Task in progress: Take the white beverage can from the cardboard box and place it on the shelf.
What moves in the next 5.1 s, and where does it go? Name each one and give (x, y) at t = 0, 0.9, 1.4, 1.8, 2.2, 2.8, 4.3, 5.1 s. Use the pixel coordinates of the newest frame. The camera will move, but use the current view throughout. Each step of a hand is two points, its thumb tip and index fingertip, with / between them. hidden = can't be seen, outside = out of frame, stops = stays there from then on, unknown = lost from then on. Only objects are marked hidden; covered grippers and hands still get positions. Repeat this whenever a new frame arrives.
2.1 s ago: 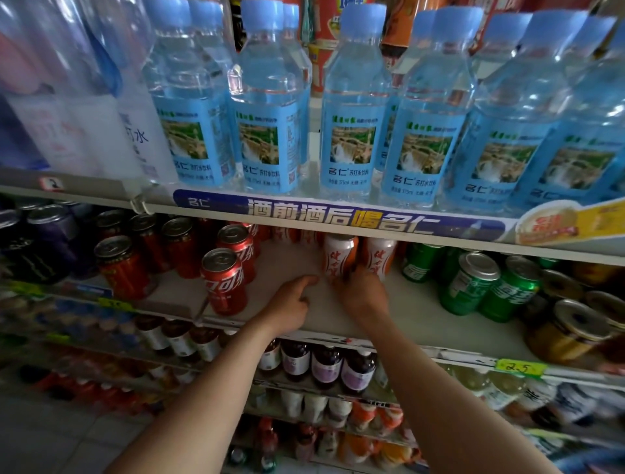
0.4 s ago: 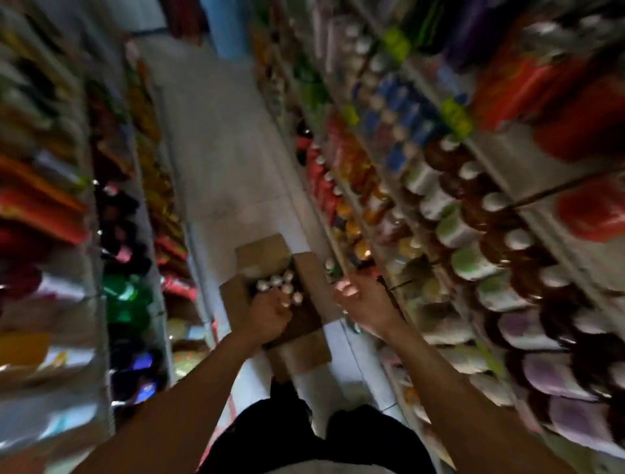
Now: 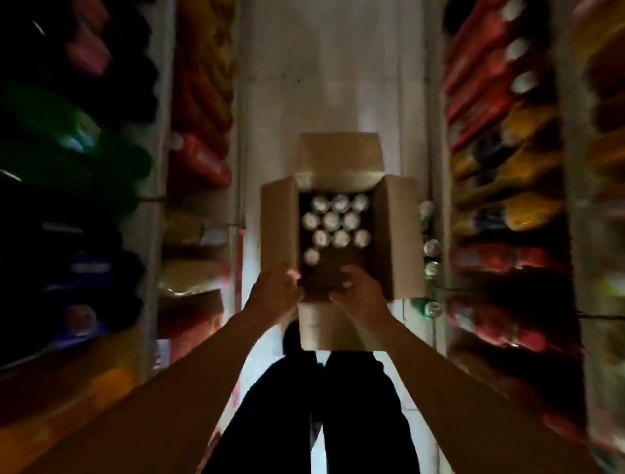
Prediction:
white and orange beverage can: (311, 257) (329, 243) hidden hidden hidden hidden hidden hidden
left hand: (307, 290)/(299, 284) (331, 285)/(318, 228) unknown
right hand: (338, 298)/(341, 278) (329, 252)/(335, 238) unknown

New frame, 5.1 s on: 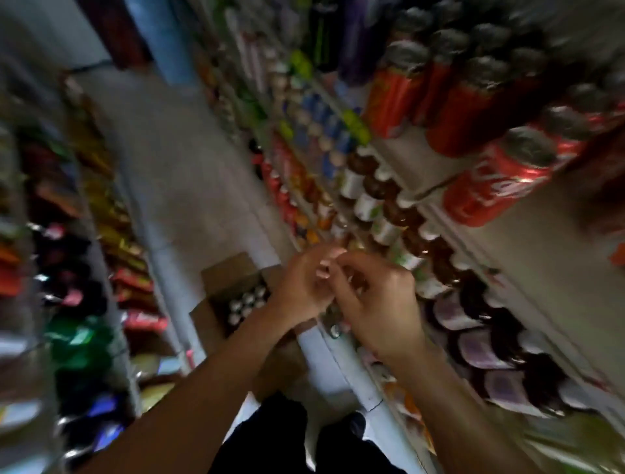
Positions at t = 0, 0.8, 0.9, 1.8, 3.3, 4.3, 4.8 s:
white and orange beverage can: hidden (264, 314) (267, 315) (244, 255) (586, 204) (594, 184) (601, 178)
left hand: (334, 279)/(341, 261) (238, 337)/(237, 332) (240, 336)/(239, 330) (252, 278)/(249, 254) (516, 257)/(570, 219) (503, 247)/(549, 208) (514, 240)/(561, 219)
right hand: (335, 265)/(331, 266) (258, 324)/(266, 311) (261, 318)/(266, 308) (234, 253)/(244, 247) (560, 221)/outside (516, 240)/(570, 190) (537, 229)/(582, 193)

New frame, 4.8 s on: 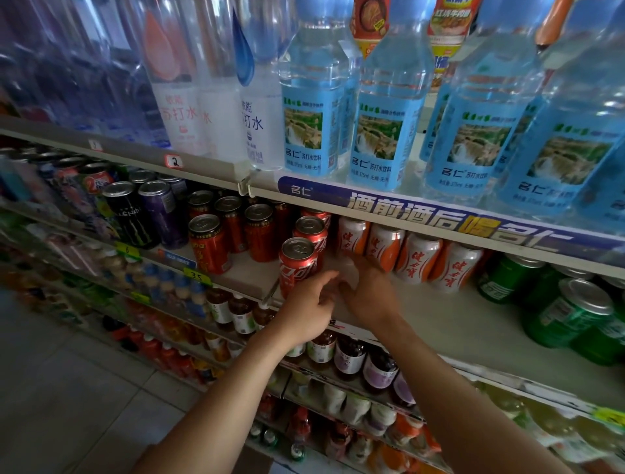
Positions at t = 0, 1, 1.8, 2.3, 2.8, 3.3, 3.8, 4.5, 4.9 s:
white and orange beverage can: outside outside outside (247, 424) (362, 343) (420, 287) (451, 286) (460, 282) (458, 283)
left hand: (331, 296)/(344, 271) outside outside (262, 445)/(246, 417) (375, 381)/(362, 335) (429, 326)/(414, 285) (434, 324)/(437, 289) (428, 315)/(436, 284) (271, 413)/(271, 401)
right hand: (341, 281)/(347, 249) outside outside (222, 457)/(236, 407) (346, 372)/(370, 326) (409, 307)/(426, 296) (437, 317)/(459, 295) (454, 314)/(472, 294) (270, 443)/(270, 432)

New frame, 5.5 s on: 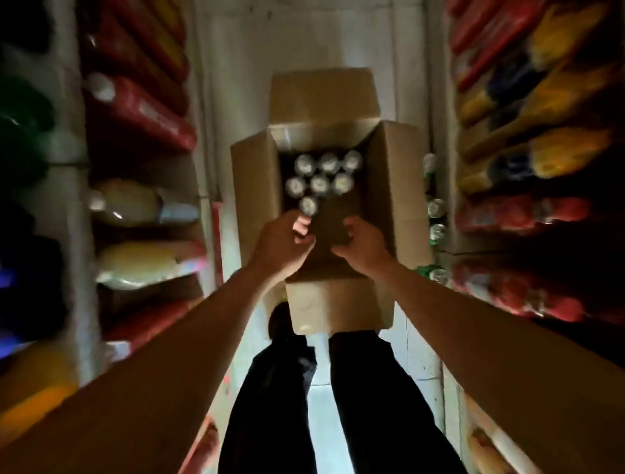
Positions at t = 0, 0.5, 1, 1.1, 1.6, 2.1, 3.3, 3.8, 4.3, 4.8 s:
white and orange beverage can: (309, 206) (305, 208) (416, 180) hidden hidden hidden hidden hidden hidden hidden
left hand: (310, 238)/(308, 227) (283, 234)/(282, 219) (398, 262)/(398, 160) (574, 293)/(623, 141) unknown
right hand: (332, 253)/(344, 229) (306, 216)/(308, 193) (420, 200)/(437, 131) unknown

